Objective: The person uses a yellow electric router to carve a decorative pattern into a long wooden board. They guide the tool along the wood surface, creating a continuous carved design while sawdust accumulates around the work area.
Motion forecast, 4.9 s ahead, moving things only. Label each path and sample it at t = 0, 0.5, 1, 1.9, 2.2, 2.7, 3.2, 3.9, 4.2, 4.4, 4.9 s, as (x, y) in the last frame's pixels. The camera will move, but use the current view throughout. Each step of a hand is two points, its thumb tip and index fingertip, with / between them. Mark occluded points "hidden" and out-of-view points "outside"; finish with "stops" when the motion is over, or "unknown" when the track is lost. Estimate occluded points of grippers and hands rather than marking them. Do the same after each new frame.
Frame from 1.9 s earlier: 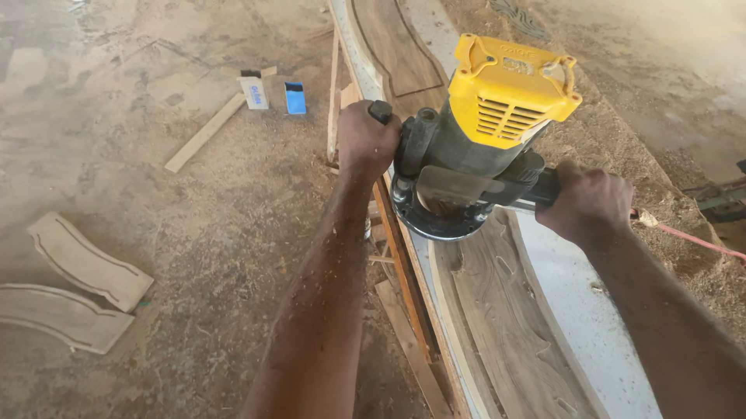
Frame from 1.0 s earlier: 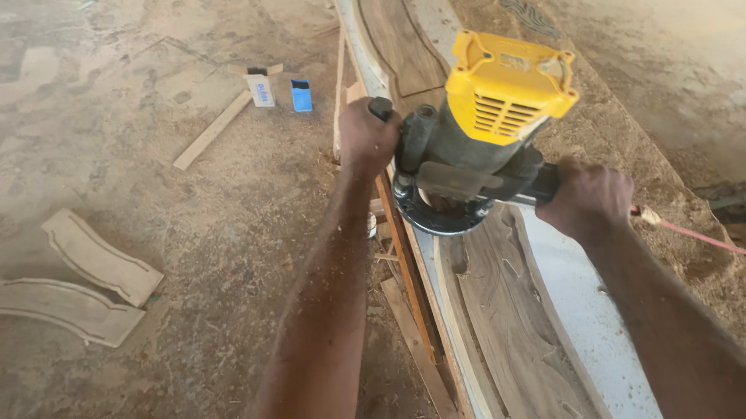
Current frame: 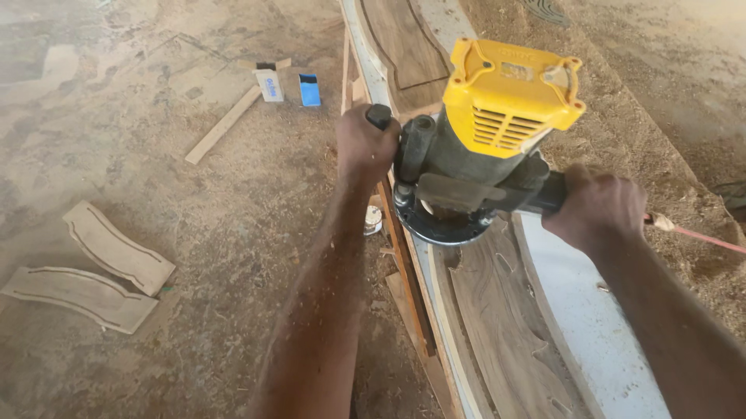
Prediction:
yellow and black electric router: (481, 147) (480, 164) (491, 168) (494, 143) (498, 140) (516, 144) (503, 139) (505, 148) (507, 152) (511, 143) (505, 120)
left hand: (391, 121)/(385, 127) (389, 141)/(383, 143) (398, 144)/(396, 148) (396, 122)/(390, 126) (396, 122)/(391, 126) (411, 126)/(407, 132) (404, 119)/(399, 124) (405, 123)/(400, 131) (411, 123)/(405, 130) (417, 115)/(410, 124) (405, 101)/(399, 113)
right hand: (557, 204)/(573, 195) (555, 216)/(570, 205) (568, 218)/(586, 212) (564, 192)/(583, 195) (562, 192)/(580, 187) (582, 199)/(600, 198) (574, 182)/(594, 189) (571, 205)/(597, 193) (576, 205)/(596, 192) (580, 200)/(593, 189) (573, 180)/(590, 176)

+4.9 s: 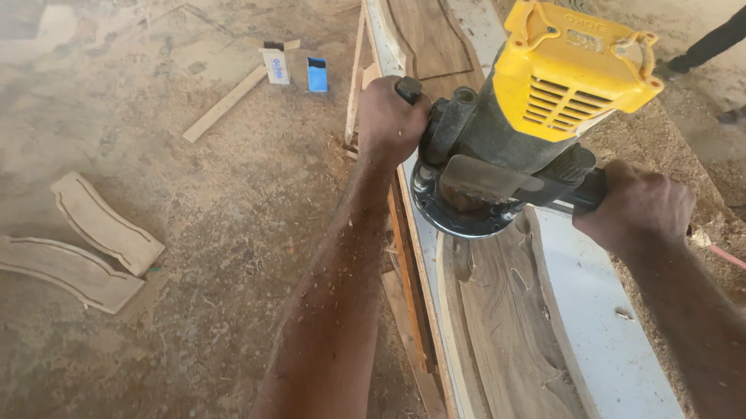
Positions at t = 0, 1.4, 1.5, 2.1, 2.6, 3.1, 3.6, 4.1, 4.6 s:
yellow and black electric router: (525, 128) (514, 127) (519, 137) (542, 151) (561, 143) (563, 137) (555, 140) (552, 139) (544, 130)
left hand: (419, 98)/(411, 110) (417, 95)/(410, 102) (417, 104)/(416, 116) (432, 122)/(425, 125) (451, 111)/(442, 117) (454, 102)/(445, 106) (446, 102)/(439, 106) stops
right hand: (588, 197)/(606, 195) (583, 197)/(600, 192) (589, 204)/(604, 204) (601, 201)/(622, 208) (611, 202)/(633, 206) (624, 199)/(632, 202) (611, 203)/(624, 203) (605, 211)/(625, 209) (600, 204)/(622, 207)

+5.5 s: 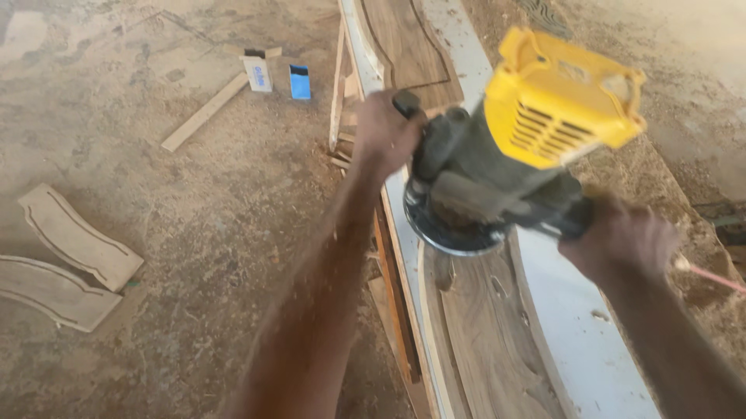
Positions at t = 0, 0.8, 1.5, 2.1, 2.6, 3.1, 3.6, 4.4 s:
yellow and black electric router: (512, 150) (509, 152) (525, 158) (507, 156) (496, 162) (481, 146) (502, 163) (551, 160)
left hand: (418, 115)/(410, 120) (415, 115)/(405, 122) (426, 122)/(423, 129) (414, 115)/(410, 126) (402, 124)/(397, 137) (391, 109)/(386, 117) (404, 120)/(398, 133) (453, 116)/(445, 118)
right hand: (575, 223)/(590, 208) (570, 222)/(585, 202) (584, 226)/(596, 221) (566, 220)/(583, 221) (559, 237)/(581, 230) (543, 219)/(563, 214) (570, 224)/(582, 222) (598, 248)/(617, 244)

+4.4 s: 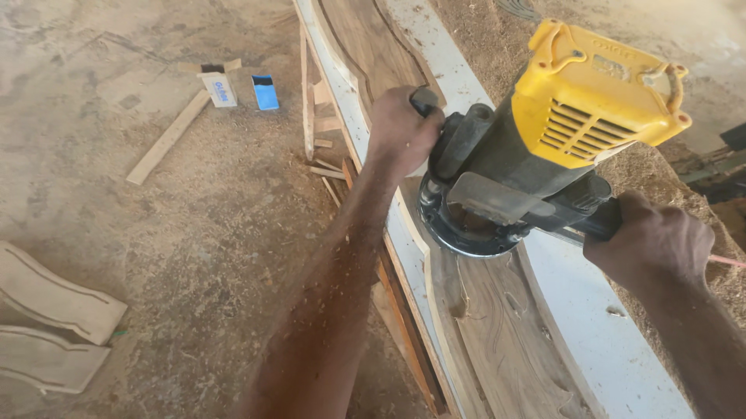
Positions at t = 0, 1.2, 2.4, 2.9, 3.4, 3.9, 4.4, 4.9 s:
yellow and black electric router: (542, 149) (513, 204) (511, 256) (512, 254) (505, 242) (496, 234) (488, 240) (499, 236)
left hand: (436, 117)/(428, 119) (384, 180)/(380, 187) (373, 244)/(366, 245) (371, 245)/(370, 253) (370, 241)/(367, 249) (368, 238)/(366, 245) (364, 235)/(360, 245) (366, 235)/(361, 248)
right hand: (598, 231)/(616, 224) (579, 256)/(588, 235) (589, 275)/(595, 271) (585, 263)/(589, 249) (582, 248)/(593, 246) (577, 251)/(586, 239) (575, 253)/(591, 261) (582, 250)/(593, 247)

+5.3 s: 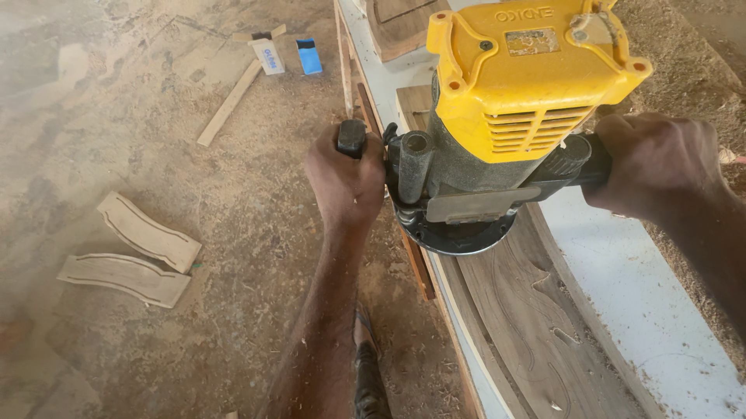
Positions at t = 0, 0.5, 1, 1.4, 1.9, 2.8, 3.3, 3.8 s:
yellow and black electric router: (505, 137) (492, 140) (445, 138) (424, 138) (413, 128) (420, 109) (429, 94) (434, 94)
left hand: (369, 139)/(366, 150) (366, 142)/(366, 151) (351, 144)/(351, 163) (359, 134)/(347, 160) (364, 129)/(350, 143) (357, 110)/(354, 126) (359, 100)/(359, 117) (359, 95)/(358, 103)
right hand: (606, 154)/(615, 154) (594, 147)/(611, 149) (575, 164)/(581, 149) (566, 163)/(566, 147) (559, 151)/(561, 135) (560, 133)/(562, 117) (563, 120)/(569, 107) (564, 118)/(570, 104)

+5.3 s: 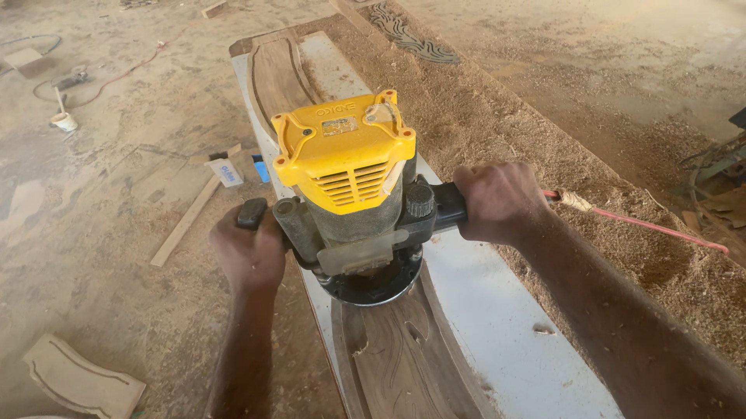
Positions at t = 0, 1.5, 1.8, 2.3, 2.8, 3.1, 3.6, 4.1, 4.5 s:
yellow and black electric router: (354, 204) (389, 190) (379, 207) (356, 240) (360, 243) (351, 246) (355, 240) (360, 231) (364, 226)
left hand: (273, 209)/(275, 221) (294, 200)/(291, 210) (278, 219)/(281, 227) (252, 257)/(254, 266) (256, 261)/(258, 270) (249, 264)/(249, 278) (252, 259)/(256, 265) (258, 251)/(261, 258) (266, 246)/(265, 251)
right hand: (473, 209)/(471, 192) (493, 203)/(495, 192) (485, 217)/(488, 202) (479, 234)/(480, 222) (477, 230)/(477, 221) (476, 236)/(477, 223) (476, 229)/(475, 217) (477, 223)/(473, 210) (479, 219)/(476, 208)

